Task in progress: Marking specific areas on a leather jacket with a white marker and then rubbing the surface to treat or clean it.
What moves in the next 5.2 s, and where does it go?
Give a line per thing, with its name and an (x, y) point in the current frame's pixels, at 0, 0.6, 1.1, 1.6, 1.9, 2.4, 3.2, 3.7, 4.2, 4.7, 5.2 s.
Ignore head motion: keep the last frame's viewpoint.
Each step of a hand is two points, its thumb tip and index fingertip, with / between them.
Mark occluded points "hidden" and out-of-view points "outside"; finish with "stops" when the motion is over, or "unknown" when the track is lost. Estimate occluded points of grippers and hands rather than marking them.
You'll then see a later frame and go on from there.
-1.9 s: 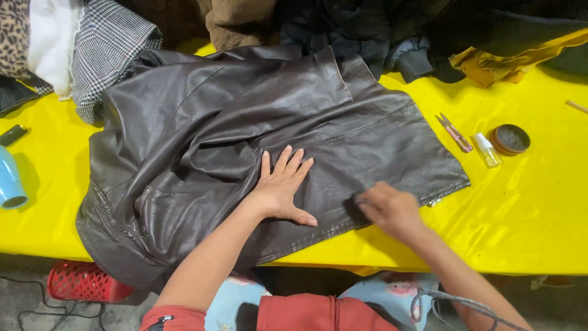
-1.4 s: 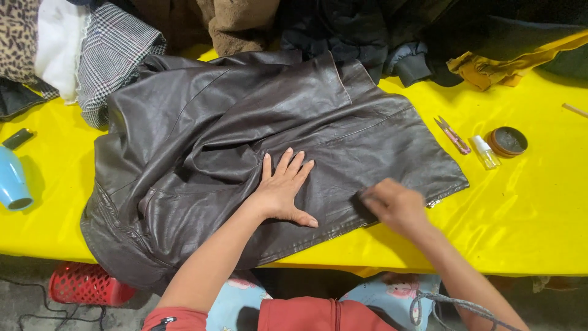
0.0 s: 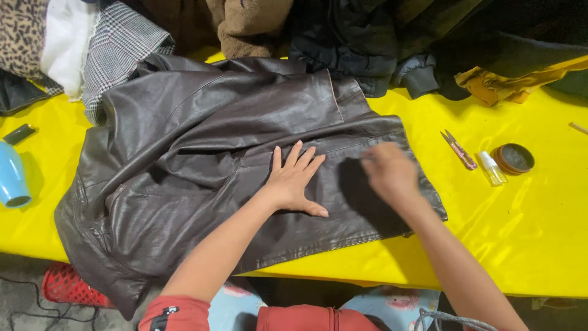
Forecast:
small gray-brown cloth wad: (366, 156) (353, 149) (357, 178) (363, 190) (420, 184) (425, 203) (322, 209) (320, 193) (330, 171) (327, 162) (343, 151)
left hand: (329, 216)/(322, 156) (330, 216)/(322, 156) (327, 220)/(322, 156) (327, 221)/(322, 156) (325, 221)/(323, 156) (323, 219)/(322, 155) (311, 182)/(315, 142) (313, 208)/(318, 150) (314, 210)/(319, 154) (313, 210)/(318, 154) (313, 211)/(321, 158)
right hand: (365, 163)/(370, 156) (359, 156)/(361, 150) (361, 179)/(366, 174) (367, 199)/(375, 194) (419, 189)/(426, 186) (421, 205)/(427, 204) (329, 215)/(328, 208) (328, 198)/(329, 191) (339, 175)/(342, 170) (336, 166)/(337, 160) (355, 152)/(355, 147)

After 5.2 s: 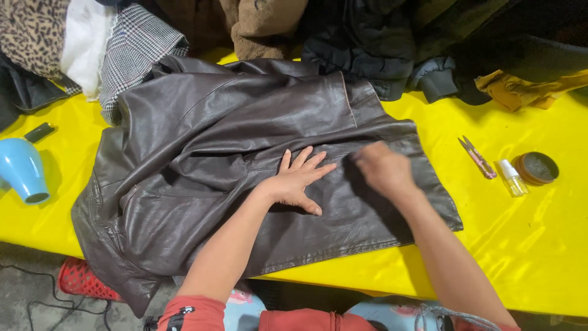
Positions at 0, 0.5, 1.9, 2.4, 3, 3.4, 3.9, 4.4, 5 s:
small gray-brown cloth wad: (356, 157) (418, 154) (416, 168) (431, 191) (414, 145) (423, 168) (438, 218) (449, 231) (411, 158)
left hand: (323, 219)/(333, 165) (377, 187)/(376, 153) (388, 197)/(390, 142) (389, 198)/(390, 142) (393, 201)/(388, 142) (392, 201)/(388, 143) (388, 199)/(391, 143) (389, 198)/(391, 143) (392, 201)/(389, 143)
right hand: (368, 158)/(368, 153) (423, 157)/(421, 150) (421, 176)/(415, 172) (441, 202)/(435, 197) (414, 150)/(415, 140) (422, 165)/(419, 160) (442, 211)/(433, 211) (460, 232)/(450, 230) (409, 168)/(407, 157)

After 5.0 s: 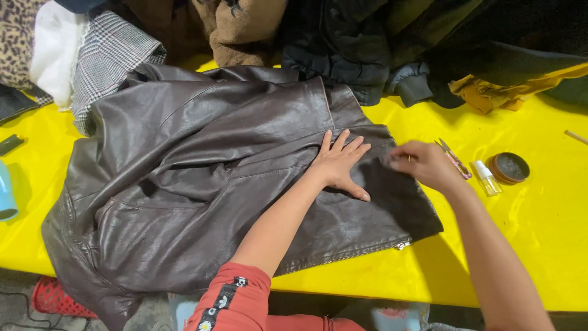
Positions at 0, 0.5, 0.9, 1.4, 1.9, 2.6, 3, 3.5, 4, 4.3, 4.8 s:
small gray-brown cloth wad: (390, 160) (388, 155) (375, 202) (390, 214) (403, 161) (407, 193) (411, 218) (390, 147) (387, 135) (347, 159) (338, 185)
left hand: (372, 203)/(368, 146) (374, 202)/(370, 142) (380, 160)/(366, 129) (375, 150)/(368, 130) (371, 195)/(373, 145) (370, 197)/(374, 145) (372, 198)/(374, 146) (273, 171)/(273, 151) (233, 171)/(229, 166) (245, 178)/(240, 161) (255, 195)/(251, 169)
right hand: (388, 170)/(386, 159) (387, 163)/(385, 154) (377, 199)/(369, 191) (397, 215)/(388, 207) (403, 166)/(398, 161) (416, 199)/(408, 197) (419, 224)/(411, 221) (393, 147)/(394, 141) (389, 135)/(392, 129) (347, 163)/(349, 155) (345, 191)/(340, 186)

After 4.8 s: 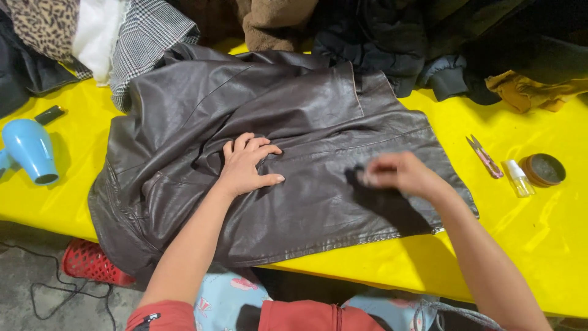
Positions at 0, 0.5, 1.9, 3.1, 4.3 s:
small gray-brown cloth wad: (365, 177) (343, 153) (412, 201) (444, 202) (371, 166)
left hand: (282, 181)/(279, 155) (282, 185)/(279, 155) (339, 252)/(337, 183) unknown
right hand: (372, 183)/(367, 177) (345, 163)/(342, 154) (420, 203)/(425, 195) (451, 208)/(456, 207) (378, 176)/(382, 174)

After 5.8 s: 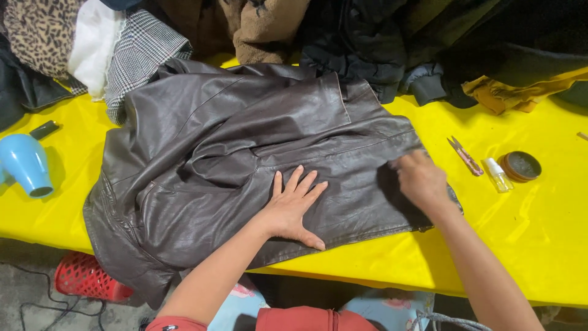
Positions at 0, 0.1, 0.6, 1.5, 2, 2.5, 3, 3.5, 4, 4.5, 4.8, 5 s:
small gray-brown cloth wad: (394, 165) (424, 155) (455, 182) (422, 150) (426, 188) (442, 204) (415, 164) (406, 172) (403, 150) (391, 164) (406, 148) (410, 146)
left hand: (326, 253)/(324, 183) (326, 253)/(324, 183) (319, 250)/(324, 183) (393, 211)/(383, 152) (392, 208)/(386, 152) (392, 210)/(386, 152) (395, 210)/(386, 152) (396, 212)/(385, 153) (399, 209)/(385, 140) (380, 151)/(367, 125) (380, 164)/(372, 128) (378, 178)/(377, 131)
right hand: (406, 169)/(408, 163) (427, 162)/(431, 157) (454, 185)/(456, 184) (422, 155)/(419, 146) (430, 186)/(421, 187) (456, 214)/(446, 208) (418, 178)/(414, 168) (407, 181)/(403, 168) (395, 158)/(394, 145) (391, 173)/(386, 162) (407, 159)/(403, 148) (410, 154)/(406, 146)

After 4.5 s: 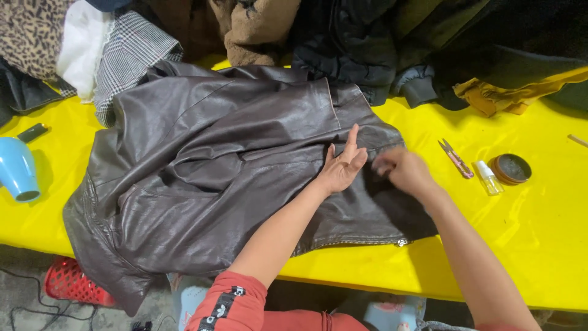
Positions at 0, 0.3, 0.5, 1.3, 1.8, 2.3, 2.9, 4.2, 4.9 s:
small gray-brown cloth wad: (380, 166) (395, 150) (400, 148) (418, 204) (472, 185) (487, 200) stops
pink thread snips: (457, 159) (457, 159) (457, 159) (457, 159) (457, 159) (452, 155) (416, 159) (415, 158) hidden
left hand: (368, 153)/(357, 127) (370, 166)/(362, 130) (367, 181)/(367, 133) (380, 200)/(379, 159) (382, 209)/(379, 158) (382, 212)/(378, 159) (383, 211)/(377, 158) (383, 209)/(373, 152) (379, 189)/(381, 163)
right hand: (381, 175)/(377, 164) (397, 161)/(393, 151) (401, 156)/(397, 149) (426, 216)/(416, 210) (467, 187)/(477, 188) (450, 157)/(453, 151) (420, 159)/(416, 149) (397, 167)/(414, 156) (436, 162)/(446, 153)

